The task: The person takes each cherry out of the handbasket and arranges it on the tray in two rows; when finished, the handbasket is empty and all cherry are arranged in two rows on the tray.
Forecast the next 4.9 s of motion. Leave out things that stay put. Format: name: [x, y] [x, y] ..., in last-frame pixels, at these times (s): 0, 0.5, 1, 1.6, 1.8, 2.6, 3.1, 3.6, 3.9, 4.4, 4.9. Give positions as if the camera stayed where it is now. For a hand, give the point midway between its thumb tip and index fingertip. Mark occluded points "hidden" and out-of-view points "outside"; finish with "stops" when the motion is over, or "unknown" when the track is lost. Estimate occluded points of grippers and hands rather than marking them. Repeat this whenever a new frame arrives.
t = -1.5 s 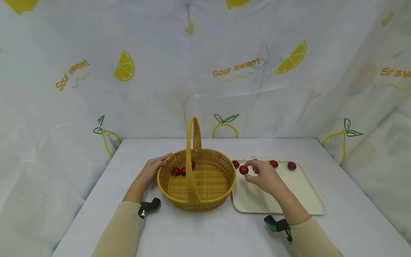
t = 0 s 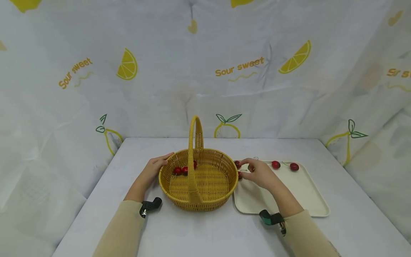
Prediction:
red cherry: [195, 165] [195, 165] [195, 165] hidden hidden hidden hidden [189, 159] [190, 154] [202, 150] [226, 157]
right hand: [245, 170] [241, 161] [224, 148] [201, 146] [197, 150] [197, 162] [199, 164] [196, 158] [198, 154] [207, 151] [233, 159]

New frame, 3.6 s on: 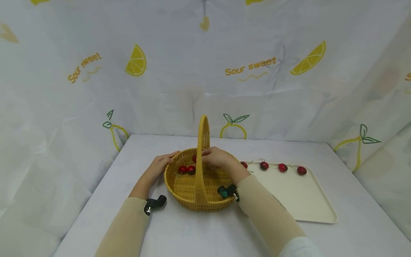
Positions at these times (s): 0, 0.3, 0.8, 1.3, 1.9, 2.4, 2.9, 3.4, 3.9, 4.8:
red cherry: [195, 158] [197, 153] [210, 150] [234, 158] [259, 163] [264, 171] [263, 176] [260, 174] [260, 174] [266, 174]
right hand: [203, 158] [204, 154] [215, 152] [241, 160] [265, 165] [270, 172] [269, 177] [269, 174] [269, 170] [268, 174]

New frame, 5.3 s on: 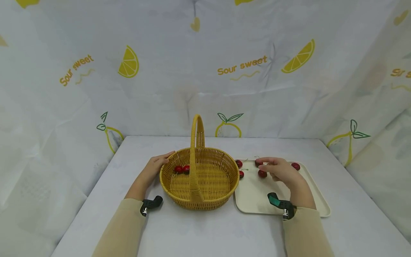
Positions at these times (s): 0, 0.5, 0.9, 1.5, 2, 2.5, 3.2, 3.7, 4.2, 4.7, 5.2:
red cherry: [186, 169] [186, 169] [186, 169] [186, 169] [186, 169] [186, 169] [186, 168] [184, 159] [193, 150] [212, 152] [243, 152]
right hand: [263, 165] [246, 151] [229, 144] [203, 141] [190, 155] [190, 168] [190, 168] [187, 160] [198, 152] [217, 154] [247, 154]

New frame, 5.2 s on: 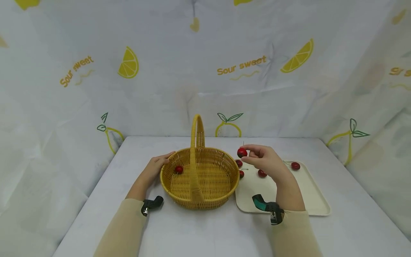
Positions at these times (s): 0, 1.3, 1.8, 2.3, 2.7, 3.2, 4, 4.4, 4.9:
red cherry: [242, 152] [280, 170] stops
right hand: [247, 154] [284, 172] [285, 175] [285, 168] [282, 158] [265, 147] [233, 140] [211, 146] [190, 153]

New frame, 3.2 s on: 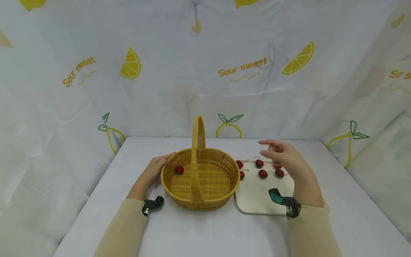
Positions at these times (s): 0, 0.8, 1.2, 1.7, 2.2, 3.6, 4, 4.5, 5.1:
red cherry: [179, 170] [179, 170] [179, 170] [179, 170] [179, 170] [179, 167] [186, 161] [206, 157] [252, 155]
right hand: [266, 148] [234, 141] [212, 146] [191, 154] [184, 162] [185, 170] [192, 162] [212, 161] [258, 158]

